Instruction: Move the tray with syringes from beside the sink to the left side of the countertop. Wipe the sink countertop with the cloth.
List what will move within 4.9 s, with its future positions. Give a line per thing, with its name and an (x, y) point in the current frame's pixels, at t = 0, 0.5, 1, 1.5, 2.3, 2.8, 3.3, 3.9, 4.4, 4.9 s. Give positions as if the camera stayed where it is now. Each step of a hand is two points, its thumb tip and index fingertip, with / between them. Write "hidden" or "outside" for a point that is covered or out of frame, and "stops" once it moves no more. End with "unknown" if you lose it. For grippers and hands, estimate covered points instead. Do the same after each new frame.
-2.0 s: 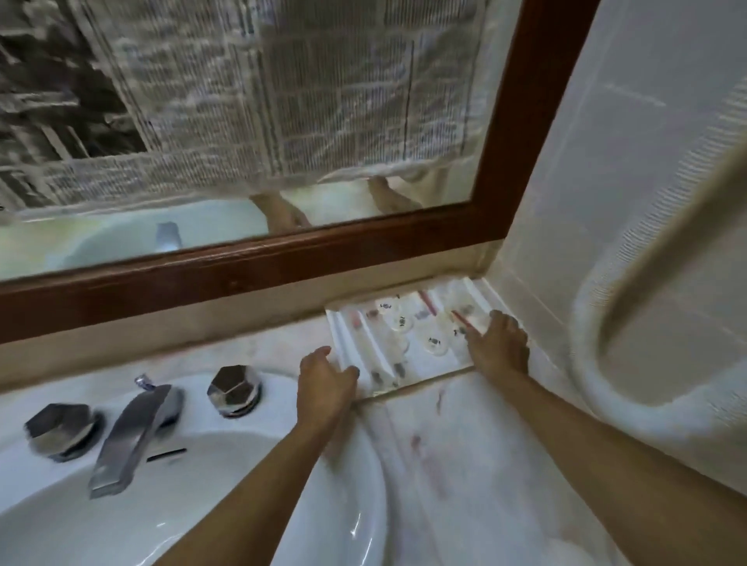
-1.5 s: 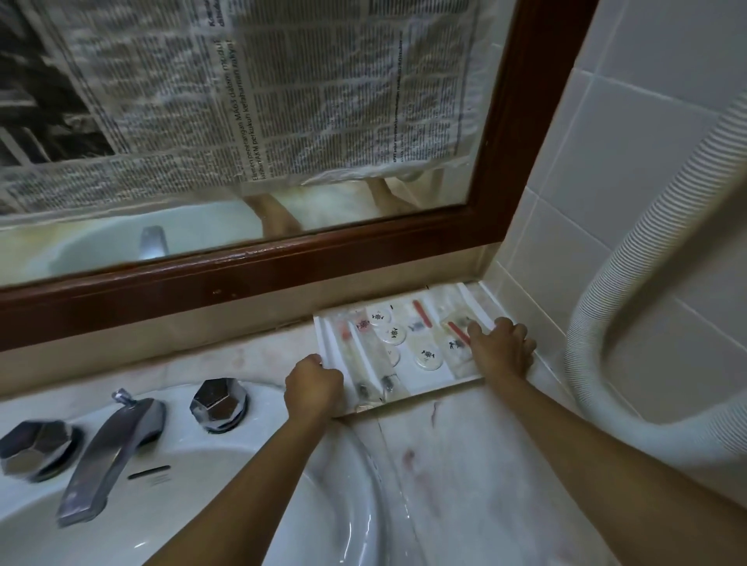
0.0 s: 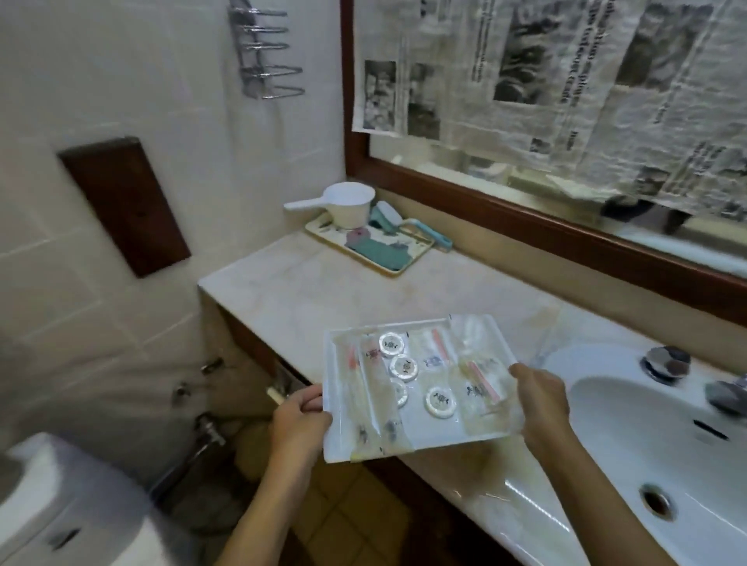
white tray with packaged syringes: (420, 385) (309, 313) (273, 293) (273, 287) (261, 282) stops
green cloth: (381, 252) (381, 252) (381, 252) (381, 252) (372, 248) (377, 255) (463, 283) (544, 312) (474, 330) (428, 318)
left hand: (327, 422)/(332, 390) (238, 346)/(235, 327) (221, 319)/(215, 310) (231, 308)/(221, 299) (337, 302)/(342, 290) (345, 311)/(350, 297) (382, 296)/(391, 286) (417, 299)/(422, 292) (415, 301)/(422, 292) (393, 296)/(403, 291)
right hand: (511, 367)/(509, 382) (367, 276)/(370, 286) (314, 249)/(317, 255) (303, 243)/(308, 249) (379, 244)/(377, 242) (389, 245)/(390, 245) (474, 277)/(469, 271) (535, 309)/(550, 301) (461, 329)/(466, 311) (416, 315)/(425, 300)

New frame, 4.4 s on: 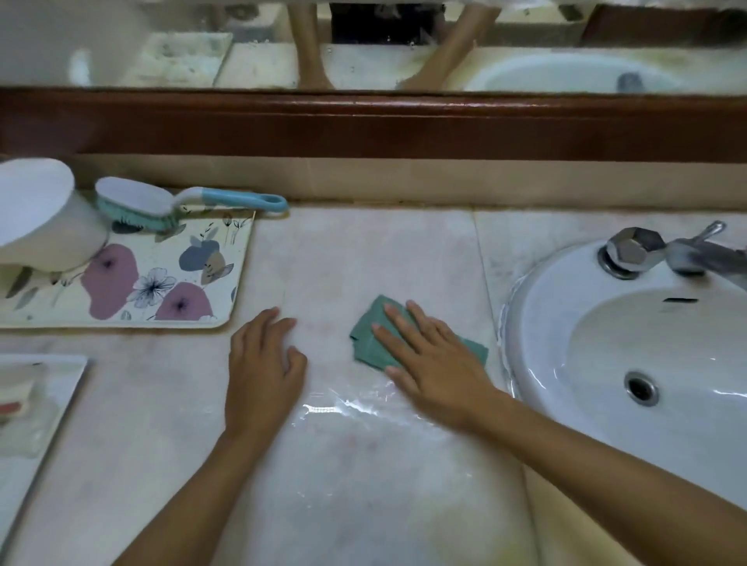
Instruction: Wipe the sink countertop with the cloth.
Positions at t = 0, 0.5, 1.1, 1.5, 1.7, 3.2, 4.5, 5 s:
green cloth: (399, 338) (327, 362) (248, 433) (342, 344) (280, 450) (442, 387) (440, 402) (508, 459)
left hand: (289, 352)/(290, 324) (249, 387)/(259, 360) (134, 533)/(128, 493) (140, 530)/(131, 491) (148, 522)/(142, 487) (315, 355)/(311, 327) (362, 477)/(369, 427) (333, 497)/(332, 444)
right hand: (389, 365)/(376, 323) (309, 391)/(304, 345) (219, 482)/(214, 426) (309, 372)/(318, 327) (247, 504)/(244, 442) (436, 425)/(427, 377) (433, 437)/(440, 390) (507, 498)/(500, 440)

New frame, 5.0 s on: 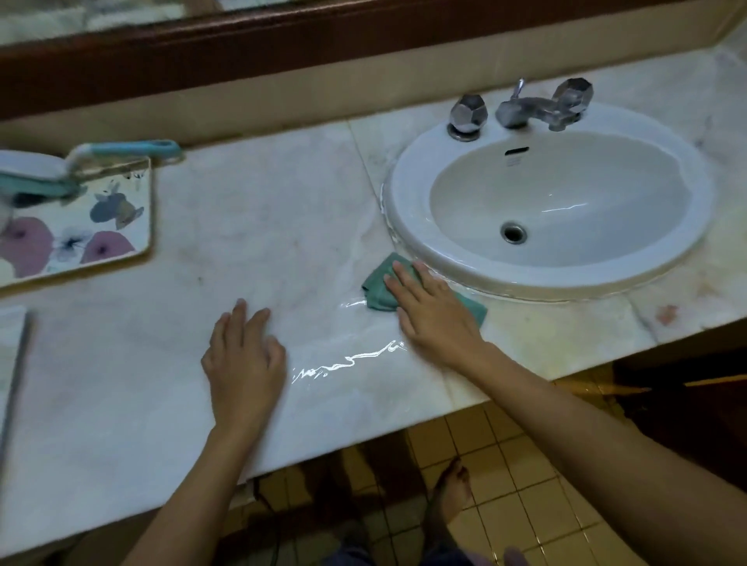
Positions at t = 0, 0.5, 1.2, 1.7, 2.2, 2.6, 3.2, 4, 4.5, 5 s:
green cloth: (406, 292) (409, 363) (304, 252) (454, 313) (499, 345) (491, 334) (676, 305) outside outside outside
left hand: (269, 342)/(263, 313) (261, 341)/(264, 314) (260, 344)/(261, 315) (263, 347)/(265, 316) (278, 350)/(278, 320) (407, 329)/(413, 306) (575, 277)/(573, 268) (643, 274)/(644, 260) (688, 215)/(689, 201) (679, 208)/(680, 217)
right hand: (399, 305)/(390, 273) (402, 390)/(390, 350) (294, 267)/(287, 240) (438, 321)/(446, 287) (487, 362)/(491, 326) (475, 346)/(479, 308) (669, 307)/(669, 277) outside outside outside

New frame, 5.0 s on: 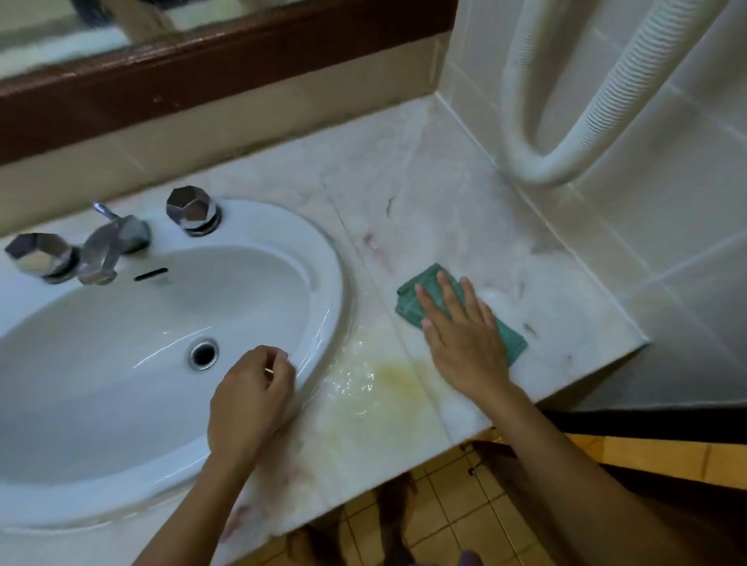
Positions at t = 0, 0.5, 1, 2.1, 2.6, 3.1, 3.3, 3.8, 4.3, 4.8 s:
green cloth: (449, 312) (397, 186) (472, 251) (451, 314) (357, 405) (559, 294) (482, 296) (406, 358) (310, 449) outside
left hand: (277, 358)/(286, 366) (276, 358)/(288, 362) (276, 361)/(286, 366) (194, 459)/(204, 429) (204, 455)/(215, 417) (283, 391)/(278, 365) (282, 394)/(278, 367) (281, 399)/(280, 371) outside outside
right hand: (430, 319)/(424, 281) (376, 194)/(372, 170) (449, 260)/(446, 235) (449, 315)/(444, 288) (352, 421)/(336, 387) (535, 291)/(547, 263) (456, 296)/(465, 264) (389, 375)/(394, 332) (280, 471)/(305, 416) outside/(93, 565)

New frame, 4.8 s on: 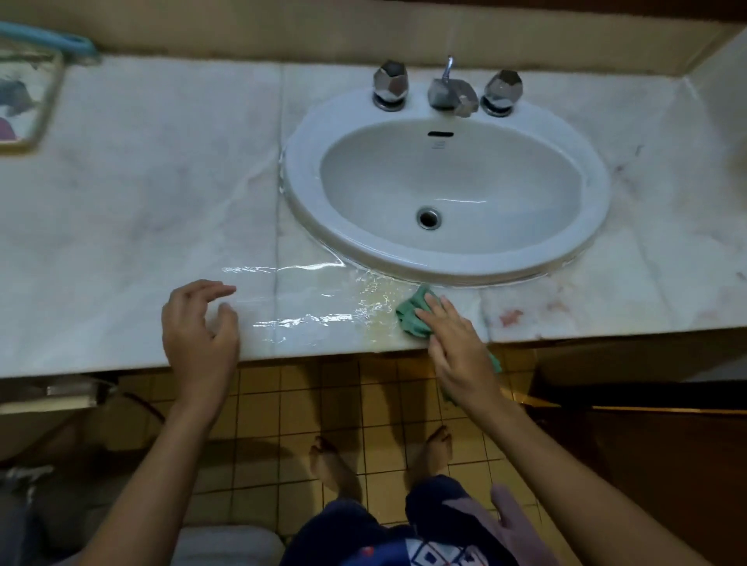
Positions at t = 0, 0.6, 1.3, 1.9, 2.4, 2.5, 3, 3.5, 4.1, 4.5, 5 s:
green cloth: (430, 323) (343, 278) (251, 334) (251, 177) (218, 305) (262, 335) (223, 195) (351, 295) (572, 297) (606, 253) (710, 296)
left hand: (223, 309)/(232, 288) (147, 305)/(144, 286) (148, 306)/(144, 287) (148, 306)/(143, 287) (130, 292)/(116, 270) (135, 293)/(129, 275) (150, 300)/(139, 283) (153, 296)/(142, 281) (439, 283)/(446, 269) (507, 260)/(502, 250) (525, 247)/(524, 237)
right hand: (432, 334)/(419, 305) (333, 286)/(328, 260) (247, 343)/(227, 341) (237, 176)/(236, 165) (214, 329)/(185, 303) (261, 360)/(228, 341) (233, 200)/(217, 192) (342, 318)/(331, 283) (572, 315)/(575, 287) (607, 268)/(616, 239) (713, 301)/(716, 282)

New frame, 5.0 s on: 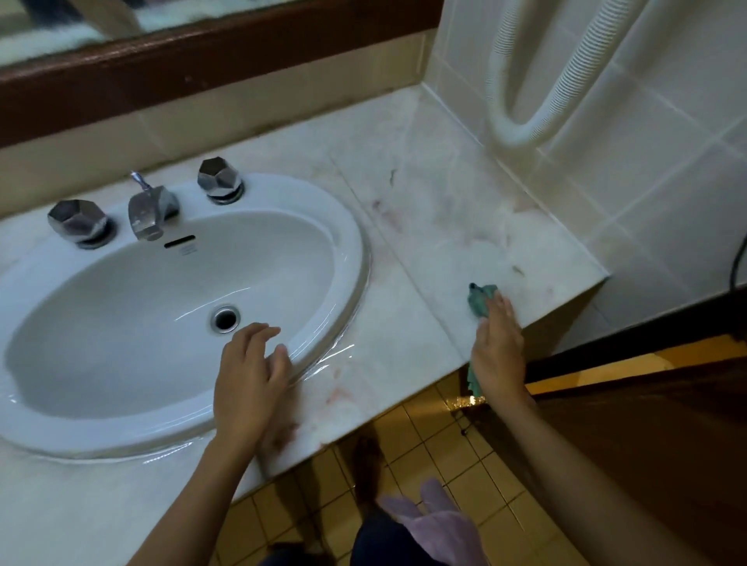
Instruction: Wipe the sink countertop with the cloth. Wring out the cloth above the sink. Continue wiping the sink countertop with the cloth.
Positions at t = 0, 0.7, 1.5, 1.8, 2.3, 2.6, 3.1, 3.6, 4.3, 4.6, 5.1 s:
green cloth: (483, 313) (260, 330) (185, 264) (179, 273) (127, 291) (138, 291) (202, 352) (439, 255) (456, 177) (397, 153) (417, 236)
left hand: (277, 348)/(278, 333) (229, 332)/(229, 279) (175, 277)/(160, 287) (192, 300)/(165, 303) (161, 315)/(112, 315) (163, 317)/(125, 329) (155, 362)/(168, 340) (319, 329)/(321, 284) (362, 258)/(338, 232) stops
right hand: (484, 319)/(485, 294) (215, 306)/(176, 312) (204, 280)/(206, 273) (197, 287)/(188, 264) (117, 288)/(159, 269) (170, 290)/(157, 272) (174, 358)/(181, 356) (447, 246)/(445, 235) (448, 192)/(446, 169) (380, 165)/(381, 146) (393, 248)/(377, 224)

